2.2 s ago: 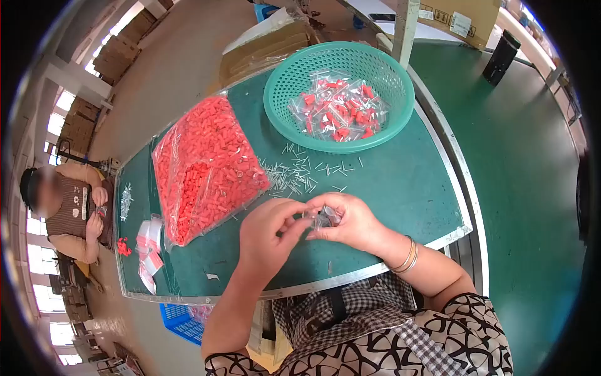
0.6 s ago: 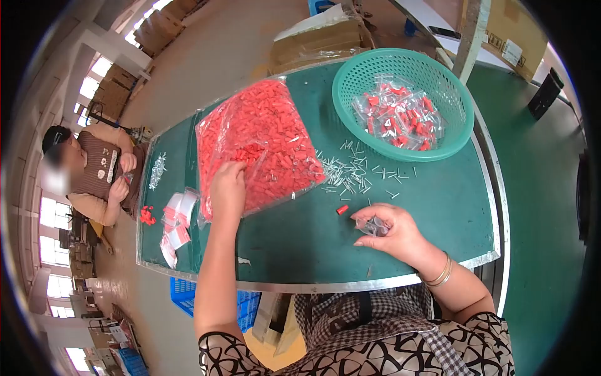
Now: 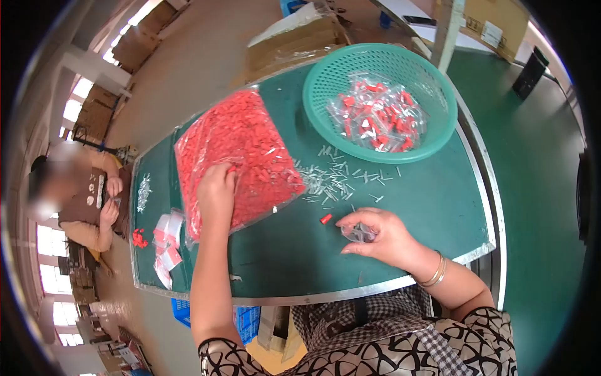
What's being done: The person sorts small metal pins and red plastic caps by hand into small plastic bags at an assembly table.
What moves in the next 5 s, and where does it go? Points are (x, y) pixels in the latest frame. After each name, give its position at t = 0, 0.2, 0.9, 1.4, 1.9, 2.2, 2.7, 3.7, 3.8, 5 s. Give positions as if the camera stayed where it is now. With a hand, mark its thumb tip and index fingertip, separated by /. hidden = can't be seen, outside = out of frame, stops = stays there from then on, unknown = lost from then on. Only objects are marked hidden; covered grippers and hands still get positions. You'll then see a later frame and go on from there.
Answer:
small clear zip bag: (353, 232) (351, 233) (354, 232) (357, 235) (351, 237) (345, 237) (343, 239) (340, 237) (339, 237) (332, 163)
bunch of empty clear bags: (367, 232) (365, 234) (369, 233) (368, 232) (368, 232) (375, 236) (371, 234) (370, 228) (369, 228) (384, 209)
red plastic cap: hidden (310, 226) (354, 232) (355, 234) hidden hidden hidden hidden hidden hidden
left hand: (231, 172)/(230, 166) (306, 233)/(302, 220) (323, 219)/(323, 212) (346, 243)/(351, 231) (339, 242)/(343, 236) (336, 243)/(332, 240) (335, 237)/(332, 215) (323, 239)/(320, 237) (323, 238)/(320, 236) (307, 171)/(304, 165)
right hand: (346, 254)/(343, 228) (343, 255)/(340, 227) (348, 254)/(345, 225) (346, 252)/(343, 225) (345, 249)/(344, 225) (353, 239)/(352, 233) (352, 237)/(354, 234) (350, 235)/(352, 233) (350, 235)/(351, 233) (369, 211)/(360, 209)

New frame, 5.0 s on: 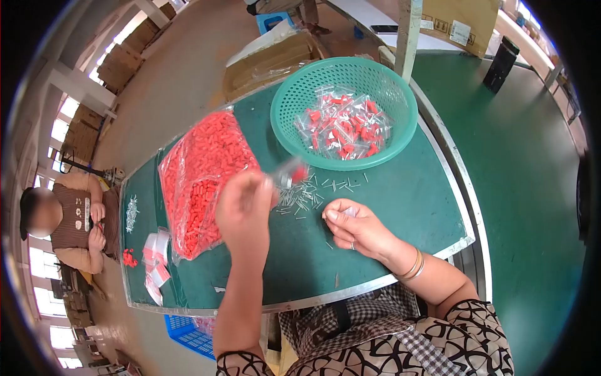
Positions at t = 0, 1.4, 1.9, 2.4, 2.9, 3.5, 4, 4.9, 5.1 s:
small clear zip bag: hidden (315, 217) (322, 223) (319, 229) (296, 227) (367, 239) (303, 235) (322, 247) (313, 243)
bunch of empty clear bags: (348, 213) (342, 221) (344, 216) (343, 222) (352, 217) (363, 207) (340, 227) stops
left hand: (269, 183)/(266, 178) (302, 226)/(301, 226) (309, 233)/(310, 234) (305, 229)/(306, 229) (276, 233)/(278, 235) (347, 237)/(354, 232) (286, 239)/(291, 236) (316, 244)/(316, 240) (304, 241)/(303, 236)
right hand: (334, 216)/(326, 215) (340, 204)/(326, 204) (330, 212)/(331, 217) (333, 211)/(322, 215) (342, 202)/(329, 197) (348, 195)/(335, 193) (316, 240)/(313, 216) (316, 236)/(331, 241) (317, 231)/(318, 237)

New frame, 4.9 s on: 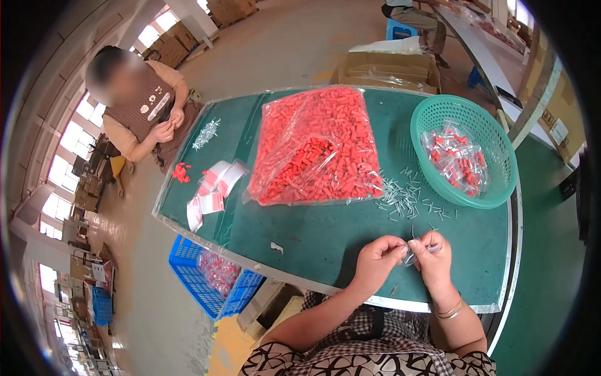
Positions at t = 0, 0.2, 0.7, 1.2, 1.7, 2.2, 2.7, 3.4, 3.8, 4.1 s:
small clear zip bag: (408, 254) (402, 247) (397, 244) (400, 248) (404, 238) (400, 234) (403, 243) (402, 242) (408, 253) (410, 251)
bunch of empty clear bags: (433, 248) (434, 245) (429, 246) (429, 246) (427, 246) (426, 247) (419, 253) (424, 258) stops
left hand: (403, 249)/(403, 245) (394, 241)/(394, 237) (390, 238)/(390, 235) (393, 243)/(394, 237) (400, 245)/(399, 241) (397, 245)/(396, 244) (393, 243)/(393, 242) (393, 242)/(395, 215) (397, 249)/(398, 218) (394, 242)/(393, 217)
right hand: (412, 241)/(418, 252) (414, 238)/(411, 243) (408, 245)/(406, 247) (408, 247)/(405, 248) (409, 244)/(409, 245) (408, 245)/(409, 245) (410, 247)/(415, 248) (406, 259)/(414, 236) (400, 264)/(407, 236) (401, 265)/(409, 237)

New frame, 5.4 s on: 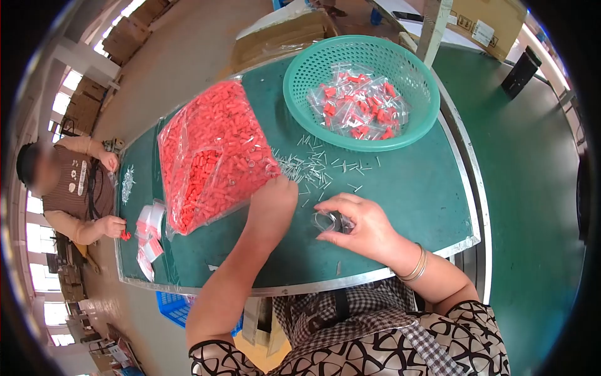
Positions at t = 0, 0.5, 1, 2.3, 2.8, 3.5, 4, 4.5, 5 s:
small clear zip bag: (326, 221) (328, 221) (325, 222) (324, 225) (325, 224) (321, 229) (320, 226) (317, 227) (315, 228)
red plastic caps: hidden hidden hidden hidden (308, 223) (322, 234) (319, 232) stops
left hand: (289, 195)/(288, 192) (313, 222)/(311, 213) (214, 178)/(216, 172) (204, 163)/(203, 158) (310, 228)/(309, 217) (306, 230)/(304, 225) (314, 228)/(312, 224) (305, 226)/(302, 224) (311, 230)/(308, 228)
right hand: (324, 239)/(320, 211) (321, 237)/(319, 207) (321, 240)/(318, 210) (322, 241)/(317, 213) (319, 242)/(316, 212) (326, 229)/(323, 221) (326, 224)/(324, 222) (329, 222)/(328, 218) (322, 228)/(322, 225)

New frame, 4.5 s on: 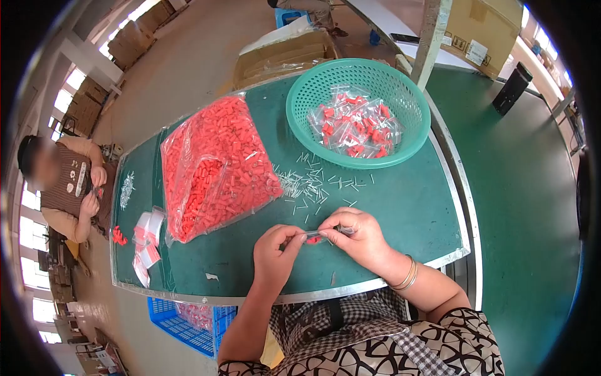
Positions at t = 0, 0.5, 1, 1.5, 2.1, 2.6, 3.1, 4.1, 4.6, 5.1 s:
small clear zip bag: (314, 238) (312, 239) (313, 237) (313, 241) (312, 243) (300, 159) hidden hidden hidden hidden
bunch of empty clear bags: (346, 230) (338, 233) (341, 232) (342, 232) (337, 235) (356, 203) (353, 206) (394, 247) (369, 242) (335, 228)
red plastic caps: (313, 241) (314, 244) (315, 240) (314, 244) (311, 248) (298, 169) hidden hidden hidden hidden
left hand: (303, 237)/(300, 235) (308, 240)/(306, 238) (304, 241)/(302, 239) (300, 243)/(299, 240) (303, 243)/(298, 240) (287, 175)/(282, 164) (378, 322)/(386, 315) outside (294, 332)/(289, 312) (287, 257)/(282, 254)
right hand: (325, 233)/(324, 230) (319, 239)/(319, 236) (319, 238)/(320, 234) (322, 238)/(321, 235) (319, 240)/(319, 237) (343, 201)/(334, 205) (338, 203)/(328, 206) (375, 232)/(366, 228) (348, 232)/(335, 215) (301, 215)/(292, 200)

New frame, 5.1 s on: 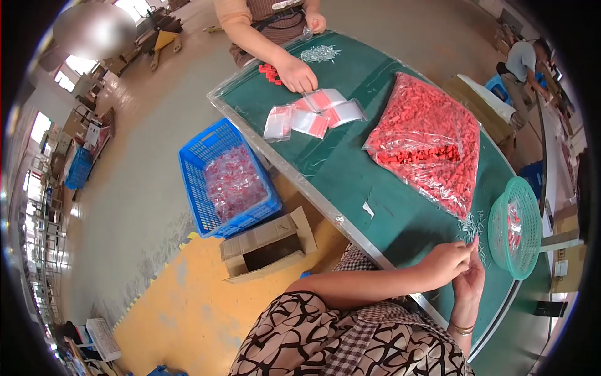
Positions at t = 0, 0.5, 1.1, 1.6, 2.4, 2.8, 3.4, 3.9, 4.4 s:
small clear zip bag: hidden (469, 248) (458, 242) (435, 231) hidden hidden hidden hidden (414, 215)
bunch of empty clear bags: (486, 276) (469, 256) (468, 244) hidden hidden hidden hidden hidden hidden
left hand: (465, 266)/(464, 261) (467, 246)/(470, 238) (452, 241)/(453, 239) (427, 234)/(424, 237) (416, 213)/(415, 207) (429, 215)/(427, 202) (417, 204)/(415, 192) (417, 211)/(419, 202) (411, 207)/(409, 203)
right hand: (475, 249)/(474, 234) (477, 241)/(479, 226) (478, 230)/(477, 214) (449, 205)/(443, 192) (424, 194)/(408, 207) (434, 171)/(428, 181) (429, 197)/(420, 205) (429, 190)/(419, 193) (422, 200)/(426, 181)

